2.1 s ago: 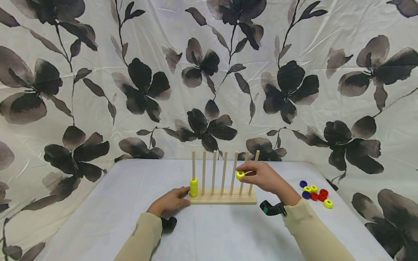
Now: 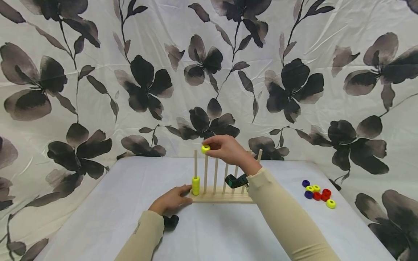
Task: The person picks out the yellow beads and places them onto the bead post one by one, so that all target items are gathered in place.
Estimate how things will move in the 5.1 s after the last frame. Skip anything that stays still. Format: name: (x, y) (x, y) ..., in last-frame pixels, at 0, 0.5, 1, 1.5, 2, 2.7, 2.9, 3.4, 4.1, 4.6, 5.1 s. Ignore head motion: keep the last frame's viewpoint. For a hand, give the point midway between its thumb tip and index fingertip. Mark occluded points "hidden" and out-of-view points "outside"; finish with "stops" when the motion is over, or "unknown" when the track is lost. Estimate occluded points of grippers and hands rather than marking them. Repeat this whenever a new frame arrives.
yellow bead: (206, 149) (200, 146) (197, 146) (196, 146) (196, 149) (196, 175) stops
right hand: (199, 149) (193, 145) (190, 146) (190, 147) (190, 148) (194, 148) (200, 148) (218, 149) (247, 156) (265, 164) (280, 173)

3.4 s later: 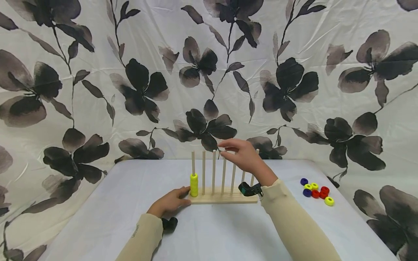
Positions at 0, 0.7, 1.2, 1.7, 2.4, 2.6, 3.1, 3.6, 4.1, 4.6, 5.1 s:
yellow bead: (329, 201) (329, 201) (329, 201) (329, 201) (329, 201) (329, 201) (329, 201) (329, 201) (329, 201) (325, 201) (320, 200)
right hand: (214, 149) (243, 156) (261, 163) (277, 173) (291, 180) (295, 181) (303, 186) (310, 191) (312, 195) (315, 200) (310, 196)

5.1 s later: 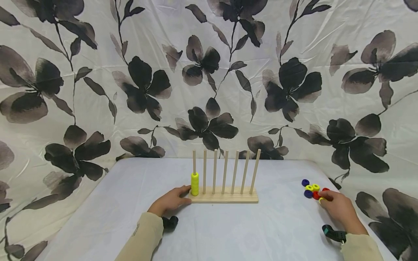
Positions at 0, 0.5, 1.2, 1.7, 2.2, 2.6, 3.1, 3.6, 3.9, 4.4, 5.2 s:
yellow bead: (322, 201) (314, 201) (303, 193) (294, 189) (286, 185) (279, 184) (270, 181) (262, 179) (257, 177) (247, 176) (235, 168)
right hand: (312, 197) (303, 194) (292, 193) (283, 189) (275, 184) (269, 183) (260, 181) (253, 178) (249, 177) (239, 176) (227, 169)

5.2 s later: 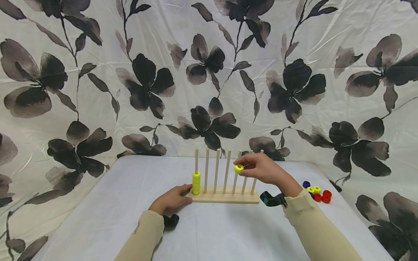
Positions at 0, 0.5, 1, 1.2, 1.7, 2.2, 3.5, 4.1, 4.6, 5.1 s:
yellow bead: (239, 168) (232, 161) (224, 154) (220, 152) (211, 149) (203, 146) (197, 147) (197, 170) stops
right hand: (230, 169) (224, 161) (216, 154) (212, 152) (203, 149) (196, 146) (190, 148) (190, 147) (196, 144) (214, 139)

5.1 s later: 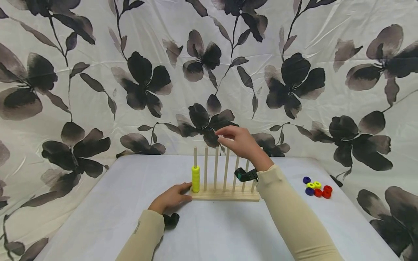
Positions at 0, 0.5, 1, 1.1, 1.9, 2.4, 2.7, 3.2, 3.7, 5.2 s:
right hand: (211, 137) (235, 134) (259, 141) (263, 143) (285, 157) (293, 167) (296, 173) (301, 177) (308, 180) (307, 185)

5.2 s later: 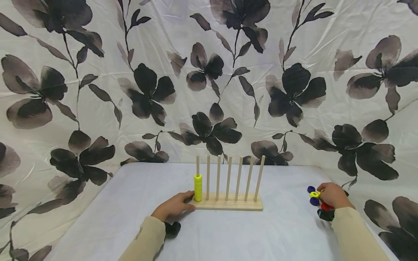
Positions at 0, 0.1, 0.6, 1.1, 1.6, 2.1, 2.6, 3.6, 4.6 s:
yellow bead: (319, 194) (319, 193) (318, 189) (310, 187) (299, 183) (292, 180) (284, 176) (268, 168) (246, 156)
right hand: (311, 193) (312, 194) (309, 190) (299, 186) (287, 183) (280, 180) (274, 176) (259, 168) (238, 156)

